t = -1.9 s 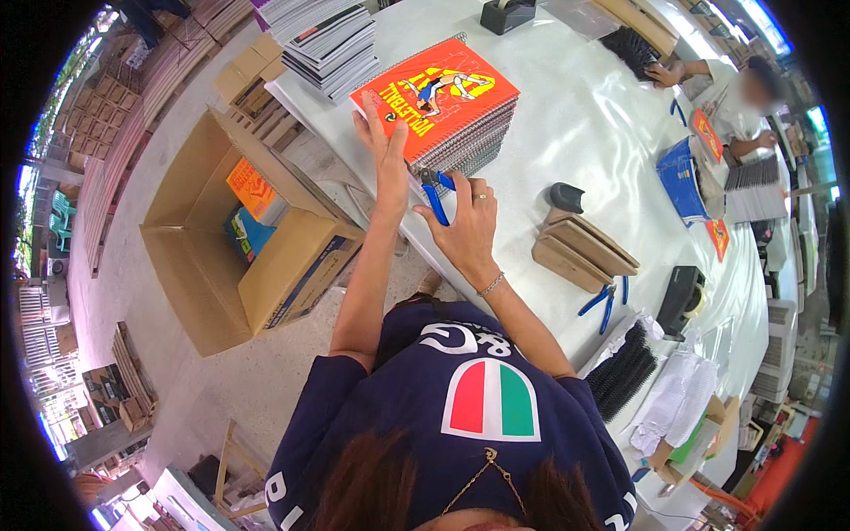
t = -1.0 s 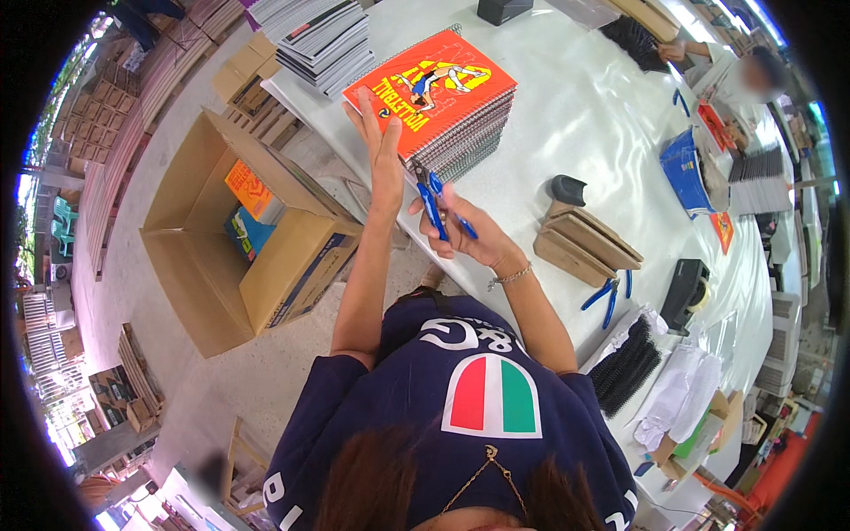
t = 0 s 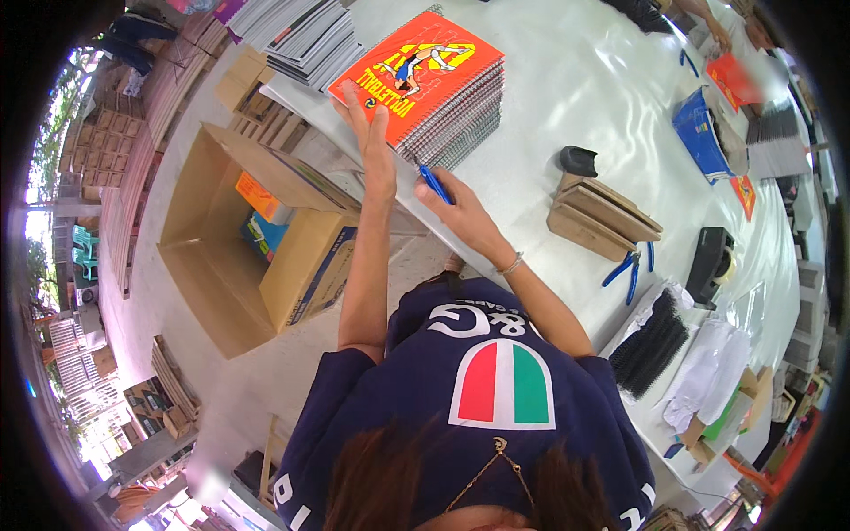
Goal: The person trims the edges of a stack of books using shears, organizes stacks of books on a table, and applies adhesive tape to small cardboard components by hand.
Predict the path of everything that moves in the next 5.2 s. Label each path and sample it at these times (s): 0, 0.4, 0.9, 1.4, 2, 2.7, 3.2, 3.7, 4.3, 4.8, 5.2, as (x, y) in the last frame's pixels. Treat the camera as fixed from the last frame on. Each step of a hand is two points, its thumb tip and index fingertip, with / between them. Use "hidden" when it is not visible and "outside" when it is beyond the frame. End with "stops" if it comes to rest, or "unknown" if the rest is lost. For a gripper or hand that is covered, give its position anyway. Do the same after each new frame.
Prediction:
left hand: (384, 107)/(347, 84) (412, 56)/(408, 26) (440, 68)/(445, 49) stops
right hand: (414, 192)/(423, 181) (416, 197)/(446, 162) (411, 194)/(439, 160) (406, 199)/(426, 178) (412, 193)/(439, 161) (418, 187)/(444, 163) (418, 194)/(444, 171) stops

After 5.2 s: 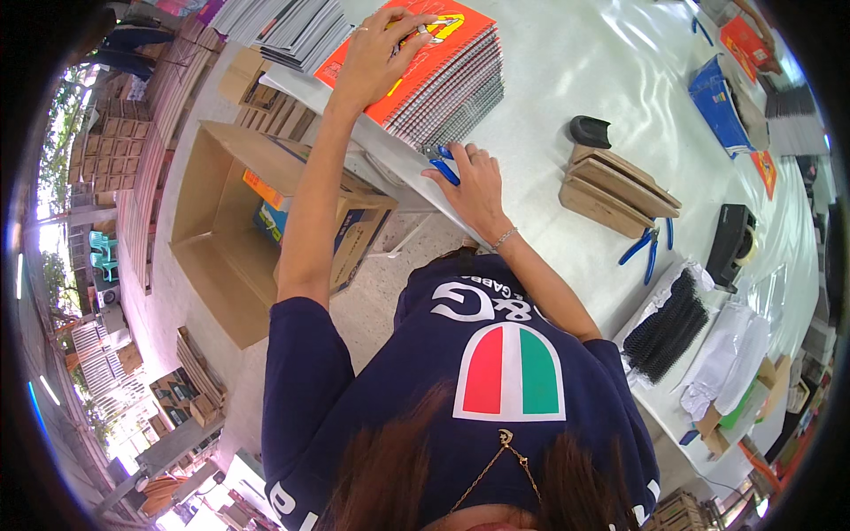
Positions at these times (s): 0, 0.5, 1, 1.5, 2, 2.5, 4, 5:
right hand: (425, 173)/(451, 147) (428, 177)/(453, 153) (421, 177)/(437, 176) (419, 182)/(436, 174) (427, 174)/(455, 151) (428, 174)/(451, 166) (430, 178)/(453, 164) (436, 178)/(460, 161)

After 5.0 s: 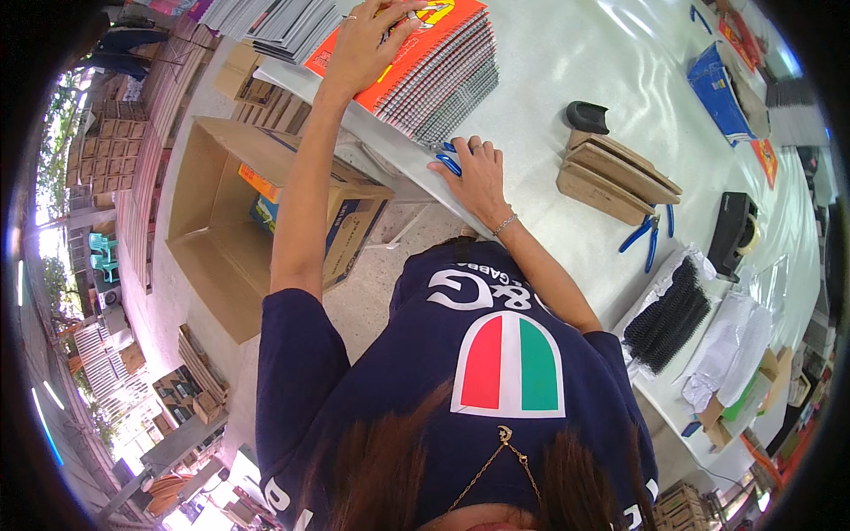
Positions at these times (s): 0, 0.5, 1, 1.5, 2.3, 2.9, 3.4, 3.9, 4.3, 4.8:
blue-handled wire cutters: (446, 157) (441, 160) (448, 158) (445, 159) (448, 160) (452, 161) (452, 161) (452, 179) (452, 163) (447, 162)
right hand: (431, 166)/(455, 149) (426, 165)/(436, 175) (432, 168)/(456, 152) (429, 166)/(451, 157) (431, 165)/(455, 155) (438, 170)/(461, 155) (437, 169)/(460, 154) (435, 154)/(440, 188) (438, 172)/(464, 157) (433, 170)/(456, 156)

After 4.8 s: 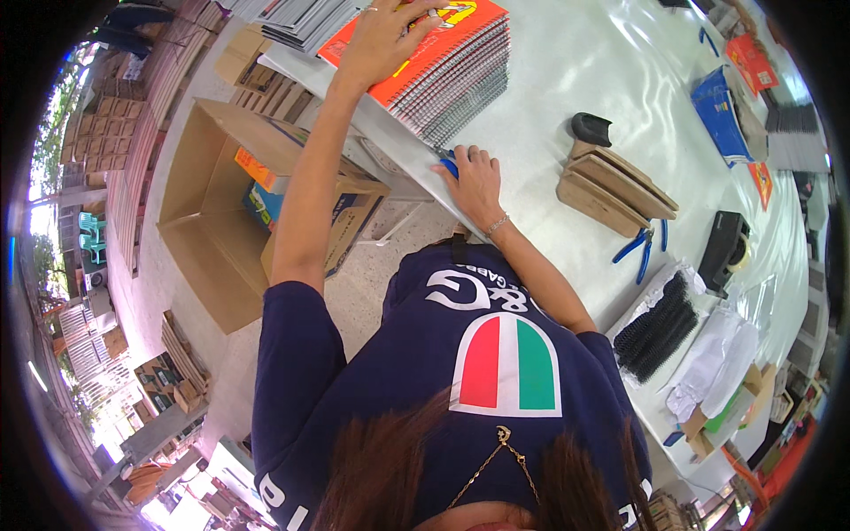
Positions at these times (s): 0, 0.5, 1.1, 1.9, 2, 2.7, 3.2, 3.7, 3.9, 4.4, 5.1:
blue-handled wire cutters: (449, 162) (451, 161) (456, 160) (453, 159) (460, 178) (458, 164) (467, 168) (457, 162) (454, 162) (466, 169) (545, 131)
left hand: (436, 18)/(437, 5) (435, 16)/(438, 1) (436, 17)/(439, 4) (437, 17)/(439, 3) (437, 15)/(439, 1) (440, 18)/(442, 4) (438, 16)/(440, 2) (438, 19)/(438, 5) (437, 18)/(438, 4) (441, 20)/(446, 3) (350, 93)/(336, 78)
right hand: (434, 169)/(458, 157) (438, 167)/(461, 155) (438, 167)/(466, 162) (442, 159)/(463, 165) (441, 159)/(458, 174) (443, 168)/(462, 155) (434, 160)/(459, 179) (441, 169)/(464, 159) (441, 168)/(463, 159) (433, 152)/(460, 174) (524, 109)/(554, 97)

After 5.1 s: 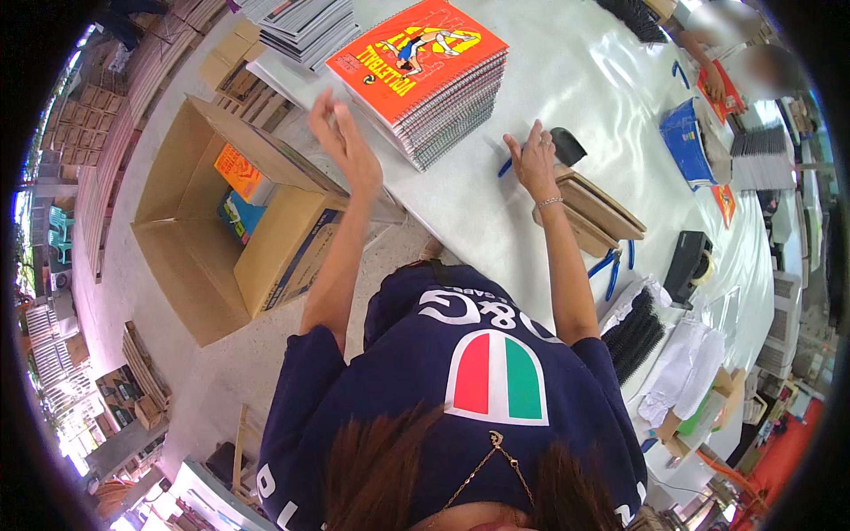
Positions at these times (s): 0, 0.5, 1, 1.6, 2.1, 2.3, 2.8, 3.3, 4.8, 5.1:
blue-handled wire cutters: (507, 165) (507, 165) (507, 165) (507, 165) (507, 165) (507, 165) (507, 165) (507, 165) (460, 179) (459, 180)
stack of orange volleyball spiral notebooks: (422, 74) (422, 74) (422, 79) (413, 75) (412, 79) (414, 81) (419, 100) (420, 105) (439, 92) (439, 92)
left hand: (348, 108)/(335, 92) (428, 176)/(390, 149) (390, 162)/(376, 140) (370, 135)/(352, 121) (366, 123)/(371, 127) (351, 111)/(369, 114) (366, 63)/(378, 70) (342, 109)/(352, 99) (406, 168)/(395, 150) (405, 168)/(396, 150)
right hand: (504, 137)/(533, 126) (491, 123)/(483, 104) (481, 170)/(483, 138) (512, 124)/(515, 117) (491, 98)/(476, 103) (490, 117)/(469, 127) (436, 172)/(427, 171) (461, 179)/(469, 156) (454, 205)/(469, 161) (454, 194)/(465, 157)

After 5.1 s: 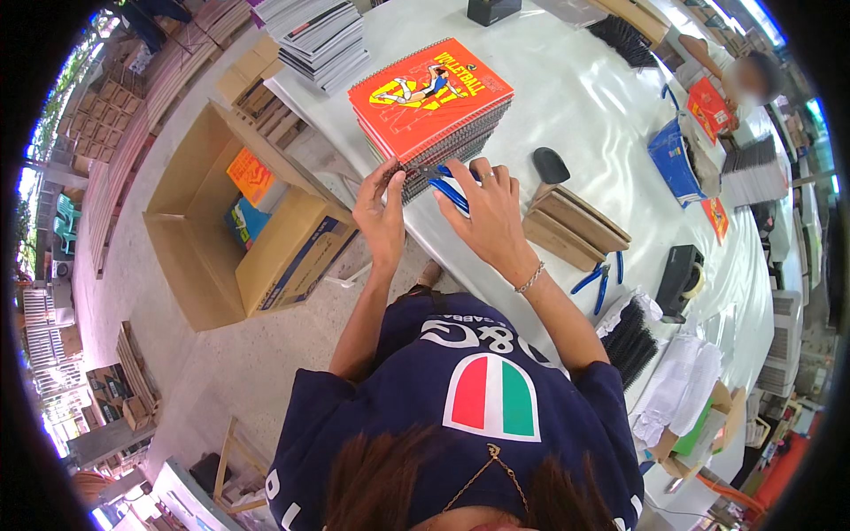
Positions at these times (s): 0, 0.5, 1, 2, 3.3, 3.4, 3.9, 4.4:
right hand: (441, 198)/(451, 165) (434, 196)/(446, 163) (429, 192)/(441, 165) (431, 194)/(444, 166) (422, 195)/(433, 172) stops

